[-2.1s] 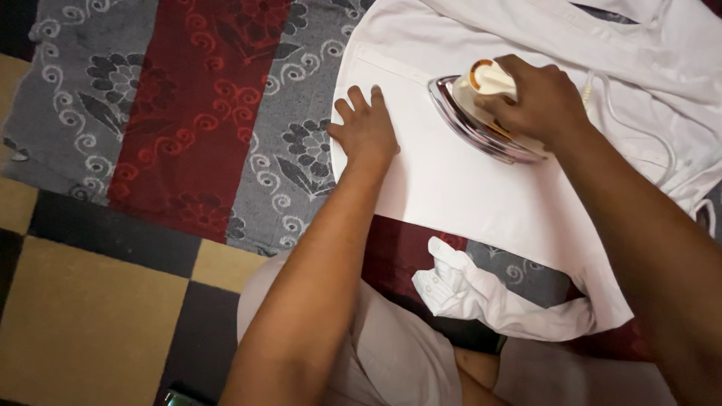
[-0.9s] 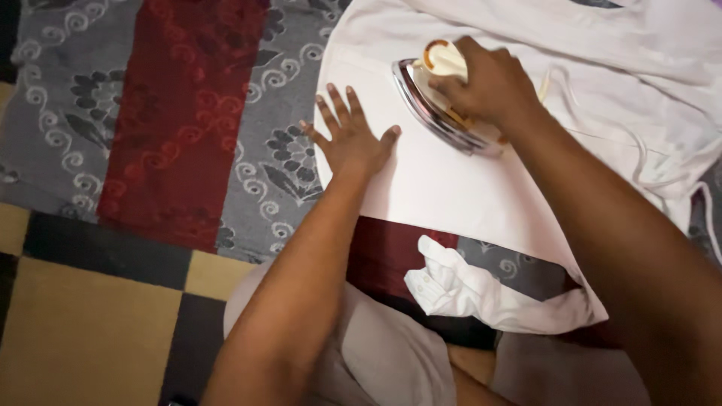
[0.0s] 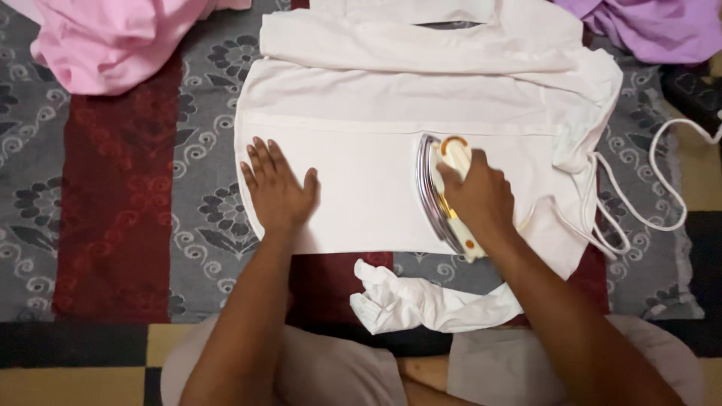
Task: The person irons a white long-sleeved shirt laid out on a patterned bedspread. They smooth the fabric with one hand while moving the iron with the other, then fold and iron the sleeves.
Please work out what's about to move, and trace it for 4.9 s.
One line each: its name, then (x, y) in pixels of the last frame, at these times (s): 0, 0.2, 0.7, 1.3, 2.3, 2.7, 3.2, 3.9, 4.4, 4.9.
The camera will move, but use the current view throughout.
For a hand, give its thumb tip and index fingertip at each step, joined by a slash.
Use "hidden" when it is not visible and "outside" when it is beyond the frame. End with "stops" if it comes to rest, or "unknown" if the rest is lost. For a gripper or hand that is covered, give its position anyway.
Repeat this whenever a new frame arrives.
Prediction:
cream and chrome corded clothes iron: (453, 197) (482, 214) (476, 150) (475, 151) (455, 151) (429, 146) (482, 187) (531, 194) (533, 195) (484, 204)
right hand: (442, 166)/(470, 162) (470, 183)/(494, 169) (460, 140)/(475, 113) (466, 150)/(475, 114) (446, 142)/(455, 114) (414, 139)/(426, 111) (486, 151)/(513, 156) (537, 161)/(566, 162) (532, 169)/(557, 160) (478, 218)/(479, 182)

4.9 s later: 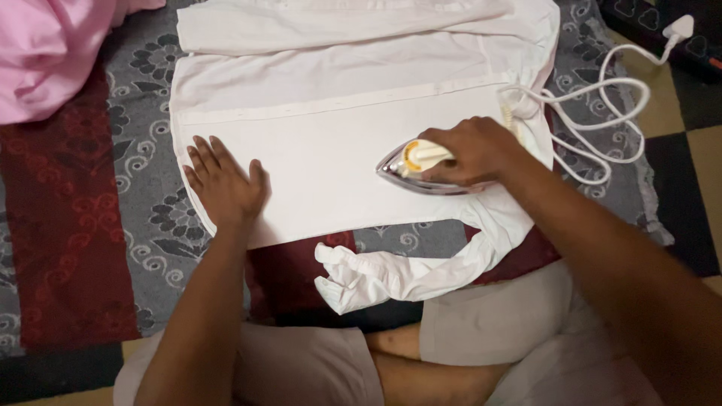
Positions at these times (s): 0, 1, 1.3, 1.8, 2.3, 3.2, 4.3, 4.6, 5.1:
cream and chrome corded clothes iron: (440, 161) (365, 173) (365, 173) (365, 173) (365, 173) (366, 171) (567, 148) (544, 131) (558, 156)
right hand: (427, 179)/(425, 142) (540, 50)/(527, 37) (561, 140)/(560, 119) (587, 139)/(600, 114) (617, 100)/(633, 80) (331, 192)/(341, 139) (551, 119)/(585, 107) (530, 89)/(571, 92) (553, 163)/(568, 134)

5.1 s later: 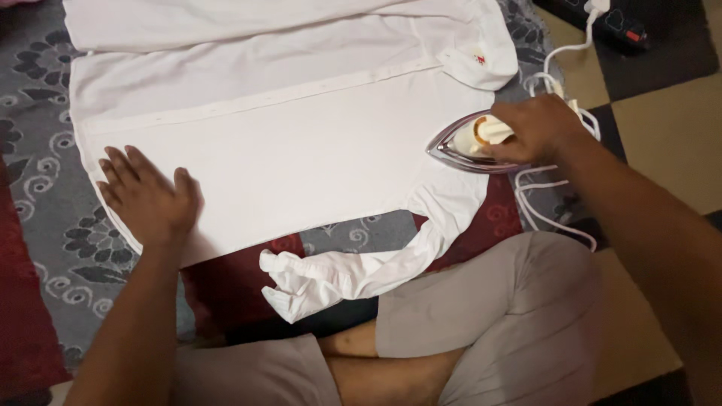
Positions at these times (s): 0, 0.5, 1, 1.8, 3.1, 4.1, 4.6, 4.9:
cream and chrome corded clothes iron: (494, 141) (470, 137) (464, 138) (494, 138) (475, 139) (478, 168) (440, 159) (406, 159)
left hand: (183, 171)/(125, 147) (186, 171)/(125, 148) (184, 172)/(124, 150) (181, 169)/(120, 147) (179, 171)/(119, 147) (184, 250)/(148, 248) (173, 251)/(137, 245) (162, 252)/(129, 257)
right hand: (489, 150)/(502, 121) (458, 150)/(480, 119) (442, 127)/(474, 116) (481, 128)/(500, 109) (458, 116)/(468, 114) (473, 149)/(477, 155) (421, 134)/(431, 146) (372, 138)/(388, 151)

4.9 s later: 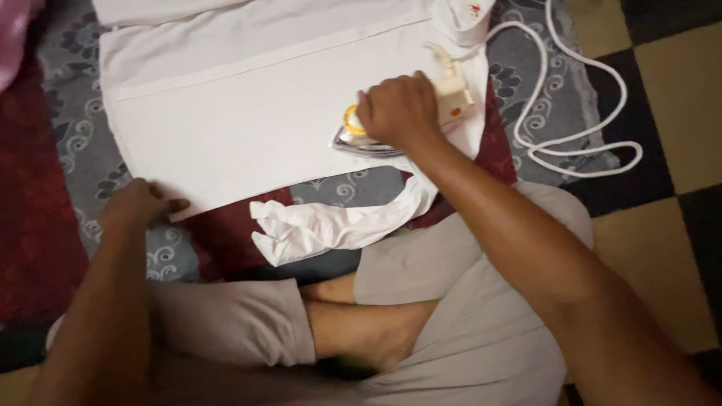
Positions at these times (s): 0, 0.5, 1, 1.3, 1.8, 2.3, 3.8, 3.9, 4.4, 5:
cream and chrome corded clothes iron: (400, 120) (440, 110) (412, 121) (397, 125) (450, 105) (376, 123) (308, 147) (308, 145) (302, 143) (286, 148)
left hand: (187, 207)/(163, 210) (193, 211)/(165, 215) (198, 208)/(167, 213) (197, 208)/(167, 210) (196, 211)/(166, 211) (191, 209)/(164, 213) (260, 165)/(246, 119) (282, 184)/(272, 131) (275, 164)/(268, 132) (258, 165)/(250, 136)
right hand: (361, 97)/(380, 111) (417, 78)/(431, 90) (394, 102)/(409, 104) (379, 103)/(392, 108) (450, 60)/(462, 69) (356, 95)/(374, 105) (492, 85)/(506, 74) (495, 73)/(509, 73) (457, 112)/(453, 90) (534, 148)/(540, 154)

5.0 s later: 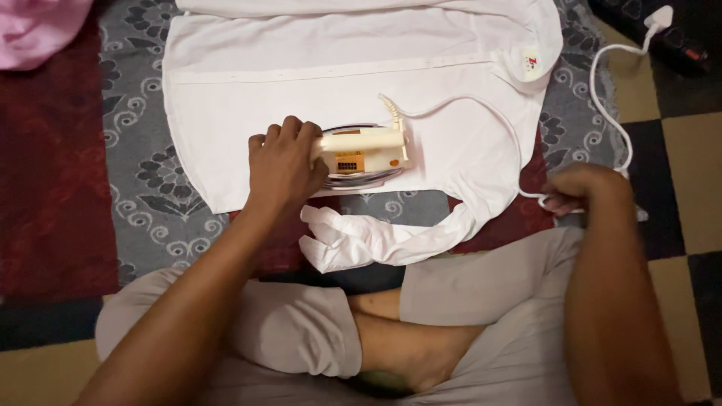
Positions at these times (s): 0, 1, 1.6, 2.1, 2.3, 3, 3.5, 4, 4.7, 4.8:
cream and chrome corded clothes iron: (345, 152) (273, 181) (362, 149) (435, 134) (394, 125) (297, 113) (409, 100) (332, 113) (248, 113) (261, 113)
left hand: (317, 165)/(316, 135) (168, 109)/(150, 99) (235, 154)/(204, 134) (277, 159)/(221, 114) (275, 169)/(205, 119) (258, 167)/(189, 123) (255, 163)/(189, 118) (137, 84)/(105, 78) (75, 63)/(63, 60) (101, 56)/(89, 54)
right hand: (558, 186)/(562, 192) (228, 189)/(232, 161) (333, 153)/(341, 127) (419, 116)/(431, 95) (364, 112)/(378, 90) (253, 105)/(263, 81) (386, 81)/(398, 60) (302, 116)/(309, 89) (195, 83)/(217, 59) (213, 98)/(229, 71)

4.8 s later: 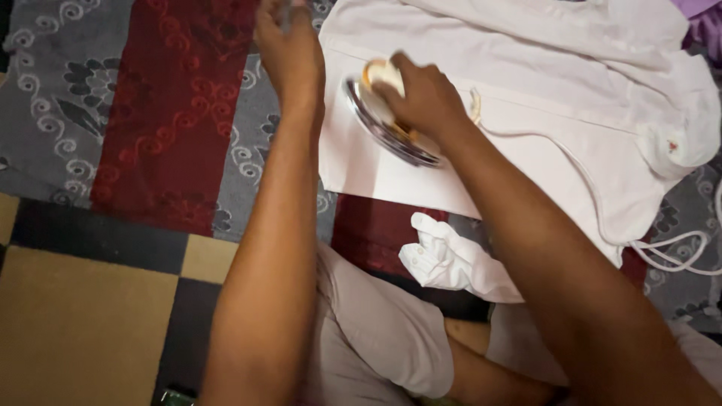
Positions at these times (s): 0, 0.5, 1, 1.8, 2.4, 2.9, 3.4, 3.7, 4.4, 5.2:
cream and chrome corded clothes iron: (398, 115) (557, 187) (523, 166) (560, 198) (557, 211) (587, 149) (531, 121) (599, 141) (557, 126) (553, 126)
left hand: (298, 5)/outside (407, 135)/(362, 91) (400, 129)/(354, 88) (401, 139)/(368, 92) (402, 141)/(371, 94) stops
right hand: (371, 85)/(389, 65) (563, 147)/(584, 147) (518, 137)/(537, 126) (586, 149)/(598, 165) (555, 185)/(569, 173) (587, 123)/(602, 112) (519, 98)/(530, 85) (601, 120)/(609, 104) (545, 106)/(551, 94) (538, 103)/(547, 89)

